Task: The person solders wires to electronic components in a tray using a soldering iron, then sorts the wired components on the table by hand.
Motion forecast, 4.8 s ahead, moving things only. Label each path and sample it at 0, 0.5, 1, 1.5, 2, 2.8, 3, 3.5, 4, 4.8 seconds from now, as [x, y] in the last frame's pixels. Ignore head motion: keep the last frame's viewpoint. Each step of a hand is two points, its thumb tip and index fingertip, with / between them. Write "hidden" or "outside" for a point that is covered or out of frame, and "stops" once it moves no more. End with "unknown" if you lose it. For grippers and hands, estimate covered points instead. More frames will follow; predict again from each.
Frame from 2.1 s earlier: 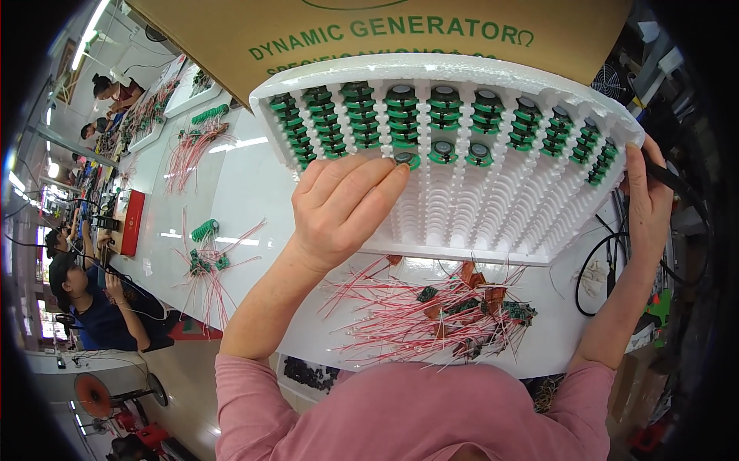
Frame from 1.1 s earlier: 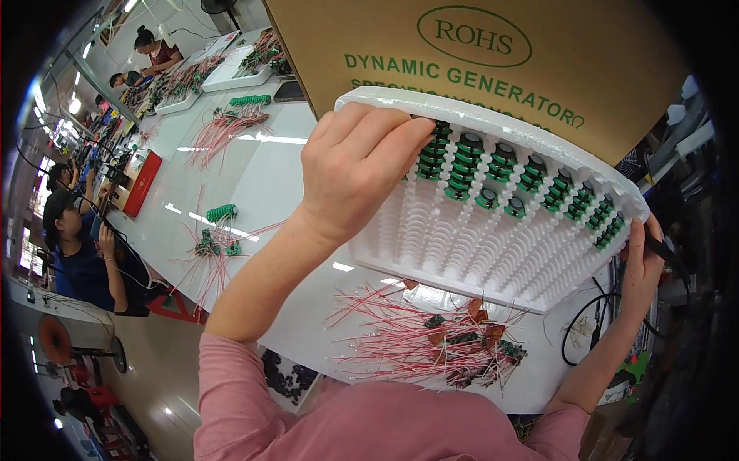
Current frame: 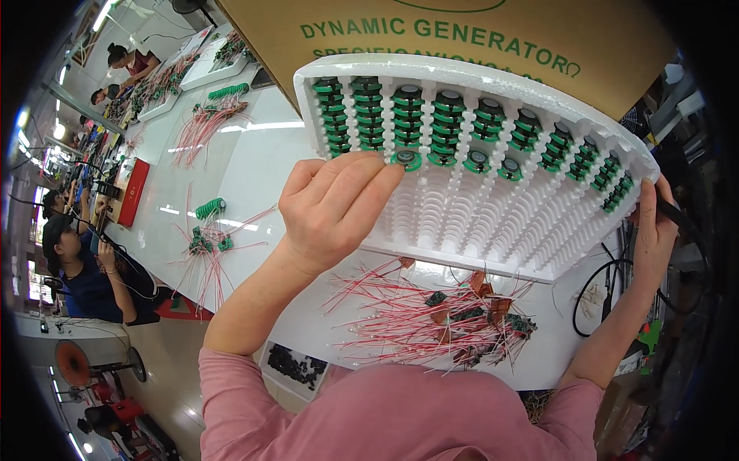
small green round speaker: [365, 84] [365, 84] [363, 85] [348, 116] [413, 196] [431, 183] stops
small green round speaker: [326, 84] [326, 84] [326, 84] [326, 84] [326, 84] [326, 84] [319, 99] [320, 96] [447, 213] [467, 192]
left hand: [376, 181]/[388, 169] [382, 175]/[395, 163] [341, 102]/[348, 87] [320, 132]/[330, 120] [385, 217]/[398, 208] [360, 184]/[365, 171] [306, 122]/[306, 107] [297, 114]/[298, 101] [417, 227]/[434, 221] [445, 210]/[455, 207]
right hand: [645, 181]/[641, 168] [643, 180]/[638, 168] [644, 180]/[640, 168] [637, 182]/[635, 171] [630, 179]/[634, 170] [632, 182]/[636, 171] [628, 184]/[633, 171] [625, 179]/[630, 167] stops

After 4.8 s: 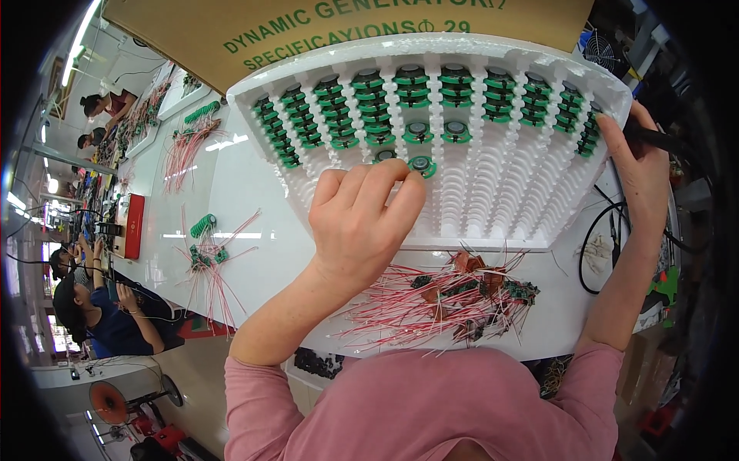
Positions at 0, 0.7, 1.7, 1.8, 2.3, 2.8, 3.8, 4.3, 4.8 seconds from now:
white foam tray: [433, 146] [432, 145] [433, 125] stops
black soldering iron: [647, 136] [641, 141] [667, 325] [624, 320] [522, 351] [439, 346] [457, 333] [469, 325] [449, 339]
small green round speaker: [421, 166] [426, 142] stops
small circuit board with red and white wires: [377, 256] [377, 256] [377, 256] [377, 256] [348, 269] [364, 313] [409, 337] [406, 333] [405, 341]
left hand: [400, 189]/[406, 184] [264, 161]/[287, 143] [324, 222]/[327, 211] [362, 237]/[359, 228] [346, 268]/[335, 246] [369, 331]/[362, 313] [419, 343]/[420, 323] [414, 338]/[420, 324] [413, 342]/[420, 329]

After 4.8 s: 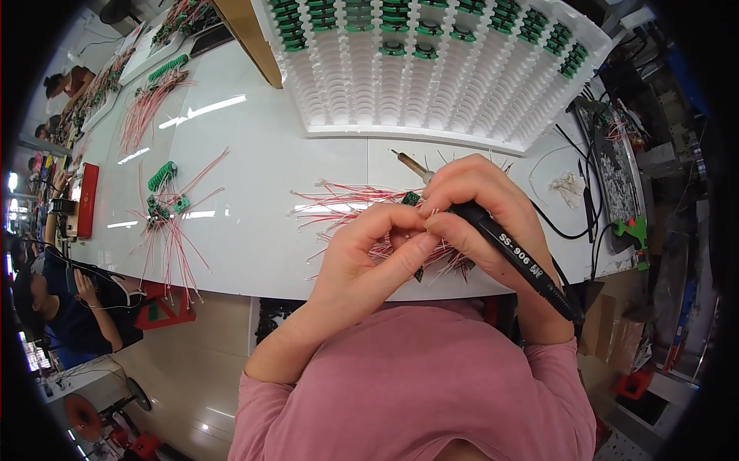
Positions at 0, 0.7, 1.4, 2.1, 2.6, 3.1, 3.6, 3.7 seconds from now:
black soldering iron: [476, 219] [494, 195] [578, 105] [520, 46] [511, 45] stops
small circuit board with red and white wires: [420, 236] [430, 213] [382, 150] [437, 108] stops
left hand: [429, 239]/[432, 226] [426, 217]/[428, 208] [387, 119]/[390, 119] [423, 70]/[432, 80] [421, 69]/[429, 77] stops
right hand: [438, 225]/[438, 200] [451, 206]/[454, 192] [608, 101]/[586, 87] [547, 42]/[537, 37] [528, 44]/[528, 33] [526, 46]/[526, 33] stops

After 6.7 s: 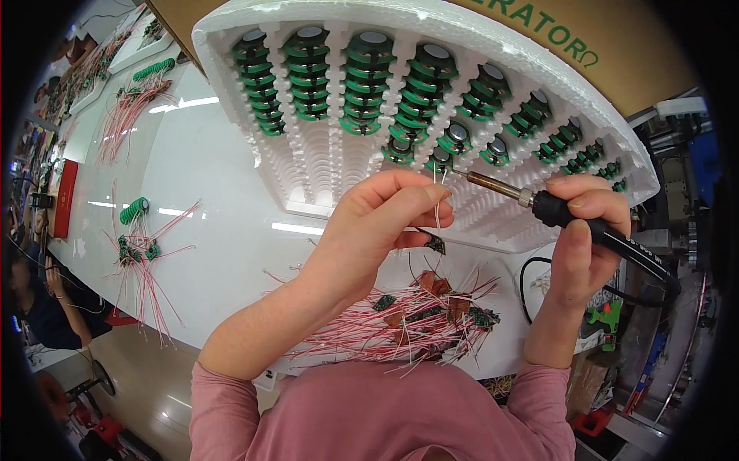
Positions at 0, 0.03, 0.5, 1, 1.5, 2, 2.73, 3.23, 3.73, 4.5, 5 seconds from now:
black soldering iron: [559, 212] [559, 212] [565, 212] [563, 202] [550, 201] [546, 197] [544, 199] [549, 197] [546, 198] stops
right hand: [574, 228]/[580, 206] [575, 228]/[581, 206] [590, 229]/[592, 203] [590, 219]/[592, 195] [566, 211]/[573, 188] [562, 206]/[570, 183] [558, 208]/[567, 186] [567, 207]/[575, 183] [562, 210]/[570, 184] [557, 204]/[563, 182] [559, 203]/[565, 179]

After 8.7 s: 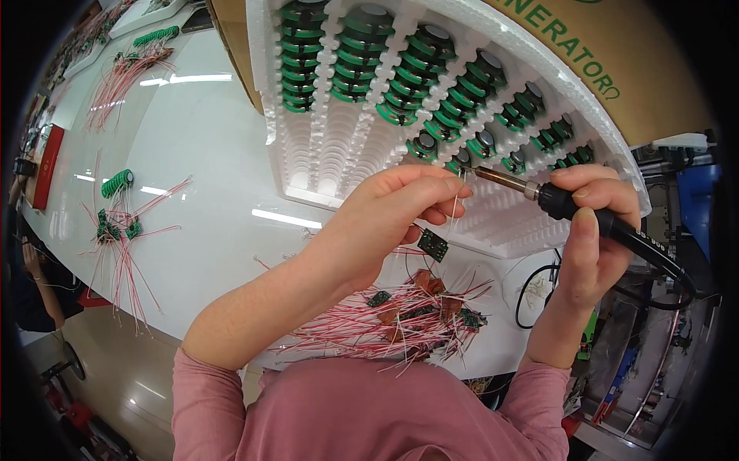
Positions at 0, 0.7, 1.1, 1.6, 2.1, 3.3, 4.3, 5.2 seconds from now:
black soldering iron: [560, 203] [586, 221] [588, 220] [587, 206] [613, 218] [587, 386] [611, 419] [544, 410]
small green round speaker: [460, 161] [463, 160] [462, 172] [131, 197] hidden hidden hidden hidden
small circuit board with red and white wires: [432, 244] [445, 246] [412, 266] [136, 256] hidden hidden hidden hidden
small circuit board with red and white wires: hidden hidden hidden hidden hidden [497, 360] [579, 415] [498, 383]
left hand: [455, 182]/[458, 196] [461, 195]/[458, 193] [456, 218]/[455, 205] [130, 215]/[133, 206] [191, 270]/[184, 255] [419, 411]/[432, 372] [545, 441]/[552, 421] [447, 368]/[463, 362]
right hand: [577, 213]/[585, 195] [598, 223]/[603, 211] [603, 219]/[602, 210] [608, 205]/[602, 193] [656, 223]/[654, 210] [598, 399]/[586, 385] [583, 416]/[606, 392] [495, 397]/[522, 387]

